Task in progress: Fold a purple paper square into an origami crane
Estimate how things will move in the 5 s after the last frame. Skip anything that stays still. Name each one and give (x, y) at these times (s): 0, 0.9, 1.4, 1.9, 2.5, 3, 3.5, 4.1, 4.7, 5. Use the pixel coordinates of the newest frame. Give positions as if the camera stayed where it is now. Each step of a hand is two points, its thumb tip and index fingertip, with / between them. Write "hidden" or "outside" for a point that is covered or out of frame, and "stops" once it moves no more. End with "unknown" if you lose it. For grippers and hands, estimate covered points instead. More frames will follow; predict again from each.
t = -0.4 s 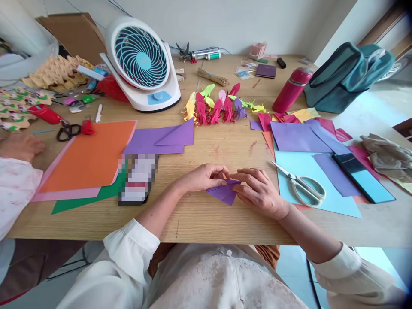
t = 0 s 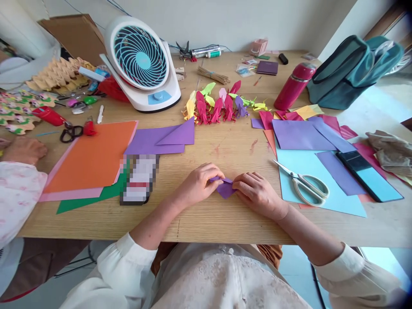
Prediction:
left hand: (223, 181)/(226, 182) (225, 194)/(224, 196) (221, 189)/(223, 190) (219, 185)/(222, 189) (222, 206)/(234, 192) (229, 222)/(233, 189) (230, 221)/(234, 189) (230, 219)/(235, 189) (236, 224)/(235, 188) (235, 219)/(237, 188)
right hand: (237, 188)/(233, 189) (241, 190)/(239, 194) (240, 188)/(240, 189) (240, 188)/(234, 191) (244, 192)/(233, 193) (251, 191)/(237, 190) (248, 199)/(234, 192) (251, 201)/(237, 192) (252, 201)/(242, 196) (249, 200)/(240, 196)

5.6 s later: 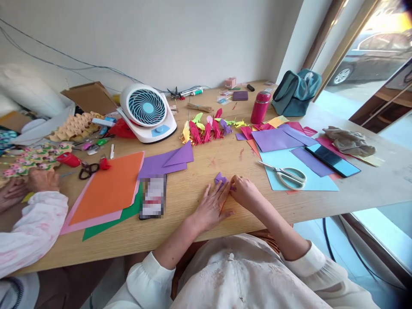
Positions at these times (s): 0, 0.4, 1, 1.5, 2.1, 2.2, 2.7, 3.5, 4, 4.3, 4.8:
folded purple origami paper: (221, 179) (217, 171) (213, 161) (211, 163) (207, 163) (206, 163) (208, 163) (211, 164) (210, 165) (210, 164) (207, 167)
left hand: (234, 212)/(230, 184) (215, 179)/(206, 165) (212, 163)/(206, 170) (218, 170)/(211, 175) (216, 169)/(210, 177) (216, 168)/(209, 176) (217, 169)/(211, 176) (220, 174)/(214, 175) (210, 167)/(204, 162) (208, 163)/(204, 160) (215, 169)/(211, 172)
right hand: (233, 189)/(232, 185) (218, 183)/(222, 185) (214, 173)/(220, 181) (213, 178)/(219, 184) (211, 177)/(216, 181) (212, 177)/(216, 180) (212, 178)/(217, 182) (211, 180)/(216, 183) (213, 179)/(222, 181) (214, 179)/(222, 180) (215, 184)/(219, 184)

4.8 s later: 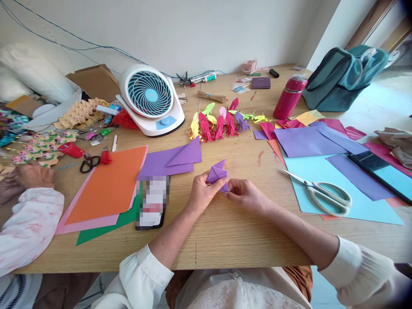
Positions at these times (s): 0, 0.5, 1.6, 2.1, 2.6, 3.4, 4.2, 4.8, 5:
folded purple origami paper: (218, 174) (220, 177) (221, 180) (214, 178) (220, 179) (226, 170) (224, 168) (222, 175) (224, 165)
left hand: (228, 178)/(223, 181) (228, 179)/(221, 187) (224, 175)/(215, 187) (217, 170)/(206, 182) (225, 175)/(220, 183) (228, 179)/(218, 186) (231, 180)/(220, 188) (231, 187)/(227, 185) (225, 175)/(223, 180)
right hand: (227, 196)/(232, 197) (223, 194)/(231, 198) (223, 202)/(235, 203) (223, 212)/(222, 210) (221, 199)/(228, 208) (221, 190)/(228, 200) (228, 184)/(228, 197) (232, 191)/(233, 200) (230, 183)/(232, 189)

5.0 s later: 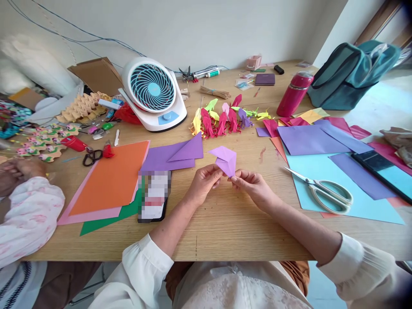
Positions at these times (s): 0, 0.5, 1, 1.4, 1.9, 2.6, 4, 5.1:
folded purple origami paper: (225, 160) (222, 165) (228, 173) (231, 180) (230, 195) (234, 198) (236, 204) (236, 206)
left hand: (226, 170)/(225, 176) (230, 174)/(221, 181) (232, 180)/(230, 183) (230, 185)/(216, 190) (224, 196)/(223, 191) (232, 200)/(235, 203) (235, 211)/(236, 213) (233, 203)/(234, 209)
right hand: (231, 178)/(233, 185) (223, 183)/(230, 190) (229, 176)/(232, 180) (236, 171)/(233, 166) (236, 193)/(233, 191) (241, 198)/(237, 201) (251, 214)/(243, 209) (246, 201)/(248, 206)

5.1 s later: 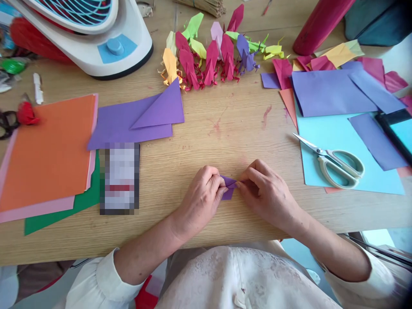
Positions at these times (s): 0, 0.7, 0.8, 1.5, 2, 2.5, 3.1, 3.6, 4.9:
left hand: (224, 185)/(225, 191) (222, 185)/(225, 188) (222, 185)/(225, 188) (224, 184)/(223, 190) (215, 184)/(215, 189) (221, 182)/(219, 185) (220, 180)/(220, 181) (226, 180)/(221, 182) (221, 184)/(223, 175)
right hand: (241, 182)/(243, 187) (240, 181)/(244, 186) (240, 181)/(243, 185) (247, 186)/(237, 187) (245, 197)/(232, 190) (243, 197)/(231, 189) (242, 198)/(238, 181) (242, 203)/(233, 185) (247, 204)/(242, 189)

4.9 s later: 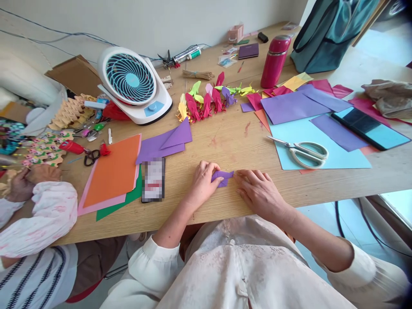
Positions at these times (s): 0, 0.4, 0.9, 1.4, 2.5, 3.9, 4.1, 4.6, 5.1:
folded purple origami paper: (223, 178) (223, 171) (217, 146) (217, 149) (218, 154) (221, 152) (220, 151) stops
left hand: (220, 178)/(219, 170) (228, 170)/(228, 160) (221, 143)/(217, 142) (221, 144)/(216, 150) (214, 140)/(214, 150) (222, 147)/(219, 145) (222, 147)/(219, 146) (224, 150)/(221, 148) (224, 150)/(222, 147)
right hand: (238, 188)/(235, 179) (243, 174)/(236, 168) (217, 147)/(222, 152) (215, 150)/(223, 156) (215, 153)/(222, 160) (219, 148)/(219, 156) stops

